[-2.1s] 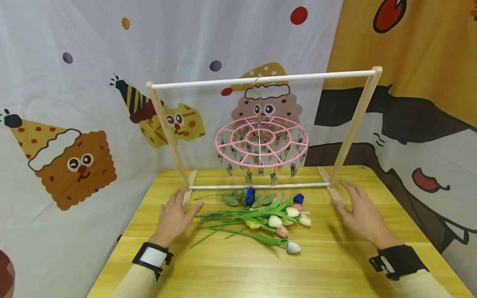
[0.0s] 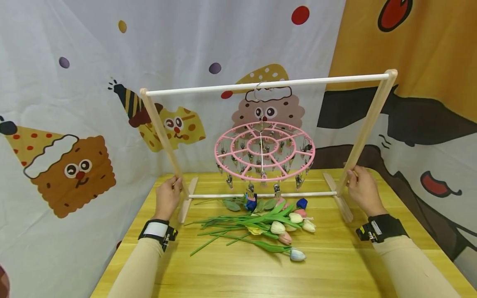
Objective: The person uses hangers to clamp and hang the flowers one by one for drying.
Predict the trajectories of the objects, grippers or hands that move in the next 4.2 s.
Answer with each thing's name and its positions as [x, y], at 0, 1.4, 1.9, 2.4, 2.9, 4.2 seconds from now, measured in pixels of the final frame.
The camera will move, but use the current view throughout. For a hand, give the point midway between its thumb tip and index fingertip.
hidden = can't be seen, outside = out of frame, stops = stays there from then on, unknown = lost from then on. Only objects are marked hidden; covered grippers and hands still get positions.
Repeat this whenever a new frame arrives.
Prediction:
round pink clip hanger: [264, 148] [265, 154] stops
left hand: [181, 180] [178, 186] [178, 190] [177, 194] [176, 193] [210, 217]
right hand: [352, 168] [358, 178] [360, 181] [360, 181] [360, 180] [347, 202]

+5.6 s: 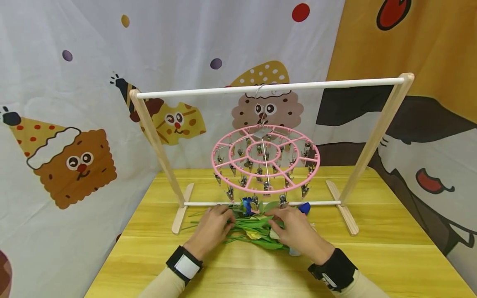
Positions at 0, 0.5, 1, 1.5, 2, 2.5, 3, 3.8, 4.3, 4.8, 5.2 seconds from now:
pink tulip with green stem: [258, 219] [251, 217] [250, 216] [250, 214] [251, 216] [253, 215] [249, 214] [252, 215] [253, 214] stops
white tulip with green leaves: [258, 228] [258, 228] [258, 228] [258, 228] [254, 232] [252, 238] [238, 257] stops
left hand: [235, 226] [238, 218] [238, 218] [227, 210] [247, 217] [247, 214] [242, 212] [246, 215] [247, 213] [248, 210] [248, 209]
right hand: [269, 222] [260, 222] [262, 221] [263, 219] [256, 221] [261, 217] [263, 208] [263, 208] [264, 203] [266, 203] [271, 199]

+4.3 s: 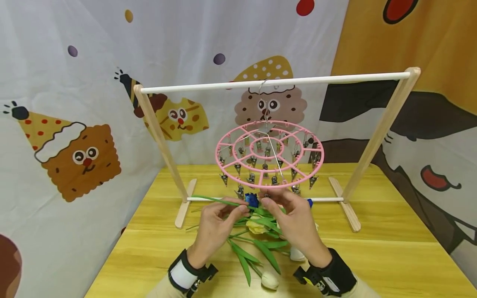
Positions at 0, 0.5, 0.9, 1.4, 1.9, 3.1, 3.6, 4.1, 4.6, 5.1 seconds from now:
pink tulip with green stem: [255, 209] [257, 208] [257, 208] [257, 208] [258, 207] [258, 205] [259, 205] [263, 205] [271, 204] [281, 202]
left hand: [249, 208] [250, 205] [251, 204] [252, 204] [254, 205] [256, 202] [256, 203] [250, 209] [245, 220] [234, 231]
right hand: [266, 198] [269, 199] [273, 195] [275, 194] [275, 194] [272, 195] [273, 195] [279, 195] [288, 193] [295, 190]

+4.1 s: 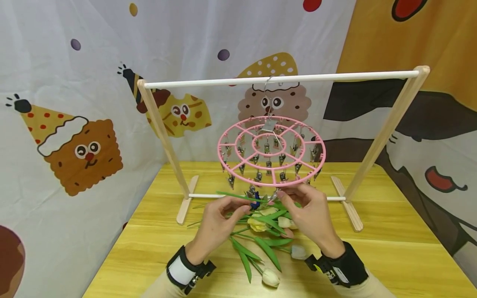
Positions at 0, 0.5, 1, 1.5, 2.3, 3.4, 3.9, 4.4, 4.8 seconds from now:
pink tulip with green stem: [268, 204] [278, 203] [288, 201] [294, 200] [300, 193] [291, 192] stops
white tulip with green leaves: [241, 248] [241, 248] [241, 248] [242, 247] [241, 247] [244, 245] [248, 241] [252, 236] [256, 233]
left hand: [252, 207] [247, 218] [235, 229] [232, 234] [231, 234] [232, 233] [234, 232] [238, 230] [240, 228]
right hand: [281, 193] [291, 192] [298, 189] [304, 185] [313, 177] [326, 175] [328, 185] [318, 190] [315, 190]

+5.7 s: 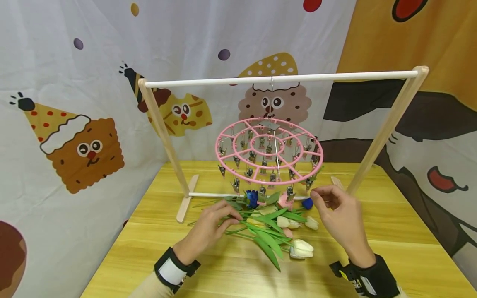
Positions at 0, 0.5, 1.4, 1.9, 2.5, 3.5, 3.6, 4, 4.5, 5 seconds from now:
white tulip with green leaves: [257, 229] [258, 228] [257, 223] [254, 220] [256, 220] [257, 219] [257, 219] [259, 220] stops
left hand: [242, 224] [246, 223] [245, 220] [225, 198] [245, 216] [244, 214] [244, 214] [246, 215] [249, 215] [251, 214]
right hand: [315, 195] [286, 218] [277, 237] [279, 232] [276, 231] [320, 187] [322, 179] [319, 173] [311, 180] [306, 181]

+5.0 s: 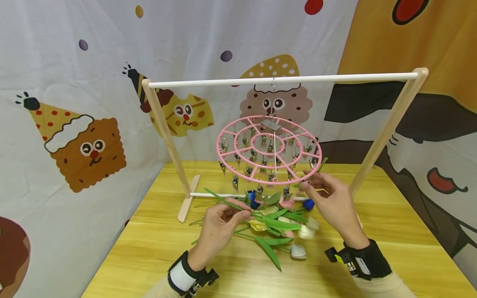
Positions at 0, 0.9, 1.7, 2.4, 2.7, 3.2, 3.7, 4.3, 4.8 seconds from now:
white tulip with green leaves: [263, 219] [271, 214] [273, 211] [276, 207] [278, 207] [279, 207] [281, 206] [287, 202] [293, 199]
left hand: [252, 213] [264, 210] [266, 207] [273, 204] [275, 203] [276, 204] [275, 205] [270, 213] [264, 217]
right hand: [307, 182] [297, 193] [294, 196] [293, 196] [292, 197] [292, 196] [294, 195] [301, 193] [305, 189]

